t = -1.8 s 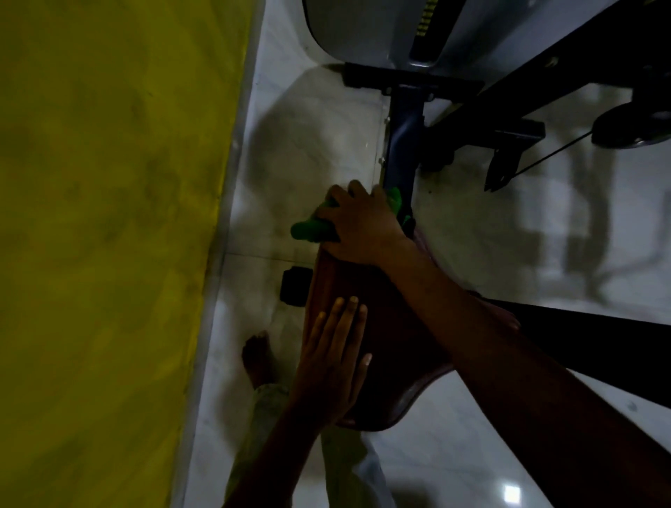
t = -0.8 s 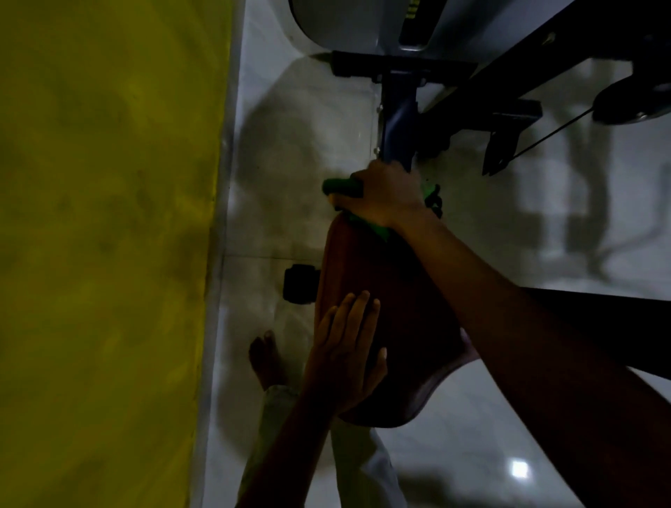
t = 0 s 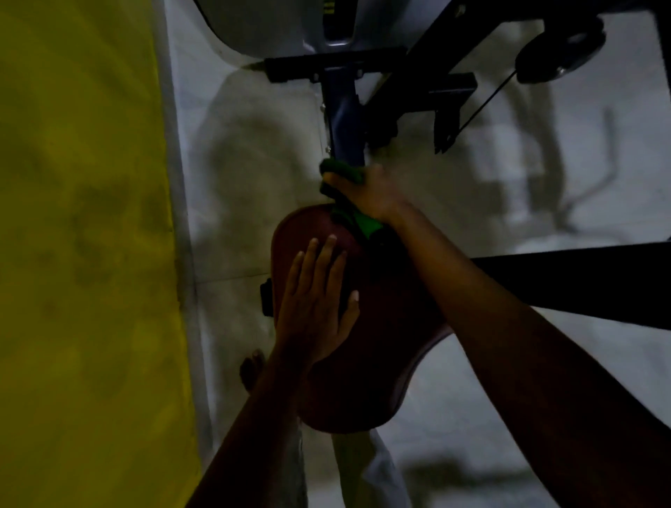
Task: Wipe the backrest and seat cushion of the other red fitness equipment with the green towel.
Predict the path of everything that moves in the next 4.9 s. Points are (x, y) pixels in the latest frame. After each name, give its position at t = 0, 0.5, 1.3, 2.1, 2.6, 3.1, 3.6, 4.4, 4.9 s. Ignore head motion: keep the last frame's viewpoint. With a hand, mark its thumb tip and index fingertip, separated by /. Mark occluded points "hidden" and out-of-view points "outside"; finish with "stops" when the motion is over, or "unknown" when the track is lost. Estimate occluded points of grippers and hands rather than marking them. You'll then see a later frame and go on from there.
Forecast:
green towel: (356, 204) (402, 238) (416, 254) (487, 317) (472, 341) (448, 347) (448, 360) (389, 419) (344, 438)
left hand: (352, 287)/(338, 252) (352, 286)/(341, 245) (355, 292)/(359, 256) (385, 315)/(420, 288) (388, 317)/(425, 292) (387, 309)/(436, 298) (418, 336)/(463, 320) (407, 332)/(449, 334) (364, 345)/(399, 370)
right hand: (325, 176)/(346, 200) (372, 206)/(389, 232) (397, 235)/(423, 234) (522, 271)/(510, 282) (519, 313)/(505, 315) (485, 326)/(472, 328) (445, 350)/(443, 351) (423, 411)/(419, 410) (389, 444)/(381, 437)

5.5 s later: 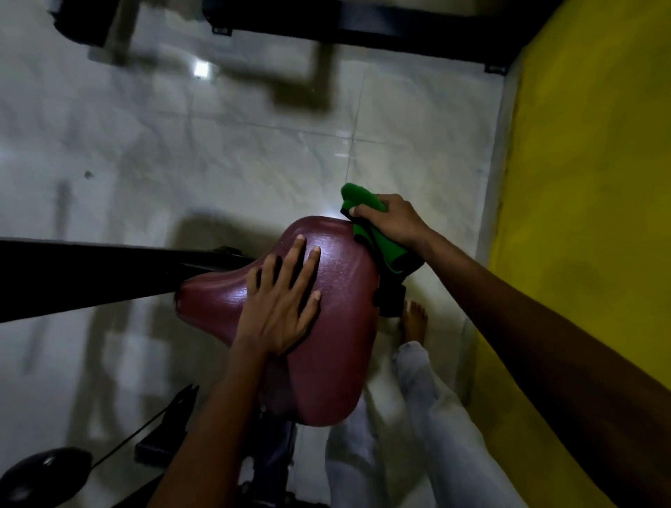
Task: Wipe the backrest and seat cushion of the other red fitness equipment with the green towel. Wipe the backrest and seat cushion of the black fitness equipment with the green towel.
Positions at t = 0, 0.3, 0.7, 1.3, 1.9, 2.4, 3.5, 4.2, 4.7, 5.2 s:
green towel: (380, 233) (386, 267) (388, 277) (386, 310) (378, 338) (376, 362) (385, 311) (589, 107) hidden hidden
left hand: (316, 288)/(309, 247) (317, 292)/(327, 255) (324, 297)/(330, 256) (324, 297)/(330, 256) (323, 297)/(329, 256) (324, 298)/(330, 257) (324, 278)/(318, 245) unknown
right hand: (353, 208)/(354, 208) (378, 237)/(380, 238) (371, 247)/(381, 241) (376, 277)/(384, 273) (375, 303)/(383, 300) (375, 329)/(381, 328) (369, 270)/(394, 271) unknown

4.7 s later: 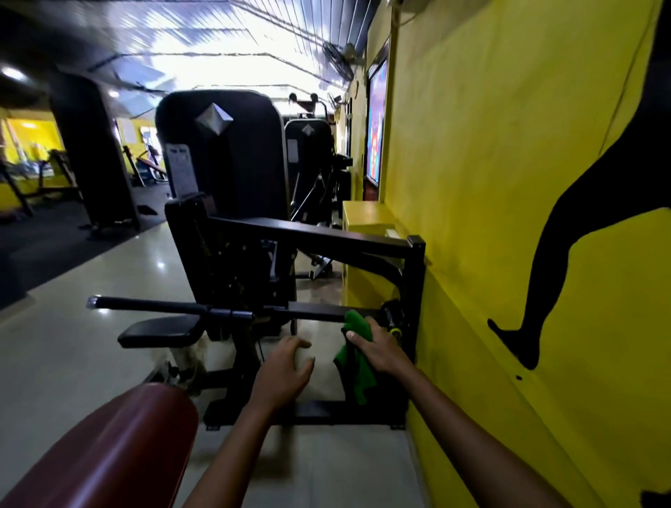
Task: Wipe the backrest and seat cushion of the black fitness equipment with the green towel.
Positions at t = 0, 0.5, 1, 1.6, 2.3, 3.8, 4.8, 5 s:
green towel: (360, 358) (366, 319) (347, 310) (308, 292) (291, 277) (162, 250) (108, 233) (110, 232)
left hand: (313, 355)/(309, 341) (311, 311)/(306, 299) (289, 310)/(286, 299) (264, 299)/(257, 290) (254, 297)/(246, 291) (128, 269)/(117, 266) (73, 241)/(68, 239) (76, 237)/(74, 234)
right hand: (347, 331)/(359, 316) (354, 285)/(362, 277) (333, 277)/(342, 268) (296, 265)/(299, 261) (276, 258)/(275, 261) (145, 232)/(148, 238) (95, 217)/(101, 221) (101, 216)/(108, 220)

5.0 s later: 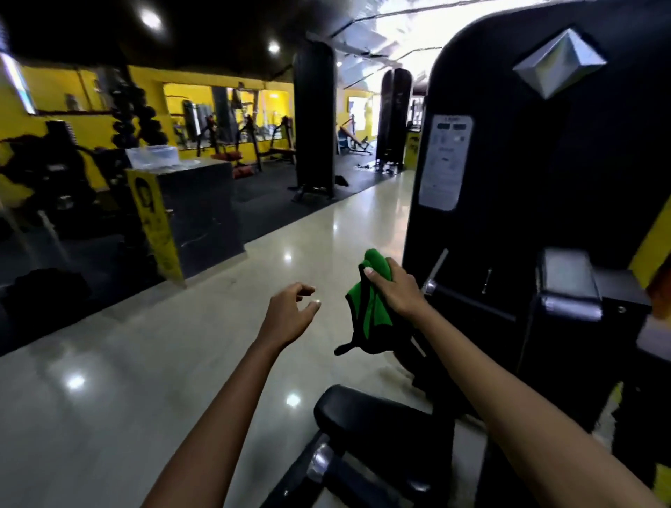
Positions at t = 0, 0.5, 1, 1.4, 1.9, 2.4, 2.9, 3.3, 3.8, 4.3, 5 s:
green towel: (372, 304) (377, 271) (386, 259) (391, 276) (411, 294) (472, 238) (565, 240) (582, 254) (529, 371) (509, 410) (511, 412)
left hand: (317, 300)/(313, 289) (331, 275)/(332, 267) (352, 254)/(356, 249) (370, 255)/(379, 250) (389, 269)/(404, 268) (441, 259)/(456, 257) (518, 251)/(559, 231) (524, 247)/(569, 235) (532, 293)/(589, 294) (544, 300)/(585, 284) (539, 302)/(575, 281)
right hand: (366, 268)/(372, 272) (372, 244)/(379, 248) (386, 238)/(394, 242) (396, 251)/(416, 254) (417, 262)/(455, 279) (475, 202)/(521, 211) (553, 230)/(591, 235) (570, 241)/(614, 250) (565, 344)/(586, 368) (535, 397)/(542, 412) (557, 402)/(566, 413)

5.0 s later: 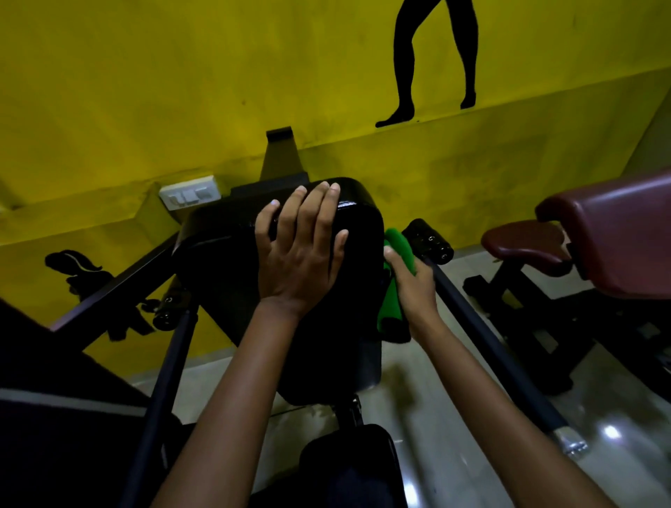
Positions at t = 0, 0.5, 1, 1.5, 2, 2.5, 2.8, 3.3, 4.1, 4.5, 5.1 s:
green towel: (395, 285) (396, 287) (371, 294) (339, 300) (296, 273) (258, 267) (263, 302) (258, 287) (252, 298) (287, 299) (338, 329)
left hand: (338, 225)/(324, 184) (338, 225)/(324, 183) (249, 226)/(261, 188) (231, 217)/(258, 189) (215, 216)/(249, 198) (197, 216)/(246, 202) (192, 215)/(245, 203) (198, 227)/(226, 195) (203, 236)/(225, 192) (216, 252)/(229, 210) (233, 256)/(241, 215)
right hand: (383, 248)/(380, 249) (390, 243)/(388, 239) (348, 315)/(323, 297) (325, 308)/(291, 298) (288, 297)/(241, 288) (248, 301)/(195, 282) (259, 328)/(207, 318) (249, 323)/(199, 311) (243, 336)/(202, 324) (288, 332)/(245, 323) (346, 340)/(305, 340)

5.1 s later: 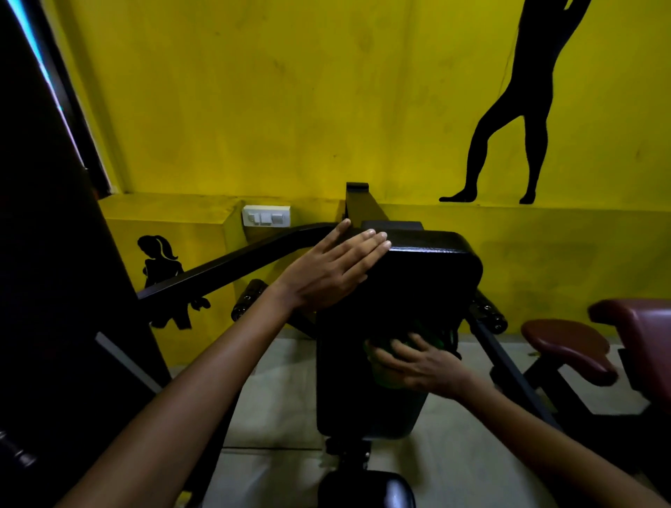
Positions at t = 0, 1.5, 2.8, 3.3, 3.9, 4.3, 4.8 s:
green towel: (407, 358) (432, 363) (423, 382) (417, 392) (406, 369) (378, 377) (357, 394)
left hand: (365, 269)/(383, 241) (374, 297)/(391, 265) (371, 299)/(389, 272) (359, 317)/(370, 289) (340, 371)/(344, 345) (318, 372)/(326, 343) (307, 356)/(321, 331)
right hand: (410, 371)/(377, 360) (422, 366)/(398, 362) (413, 396)/(385, 385) (407, 394)/(383, 386) (393, 365)/(380, 355) (368, 374)/(353, 361) (347, 394)/(331, 380)

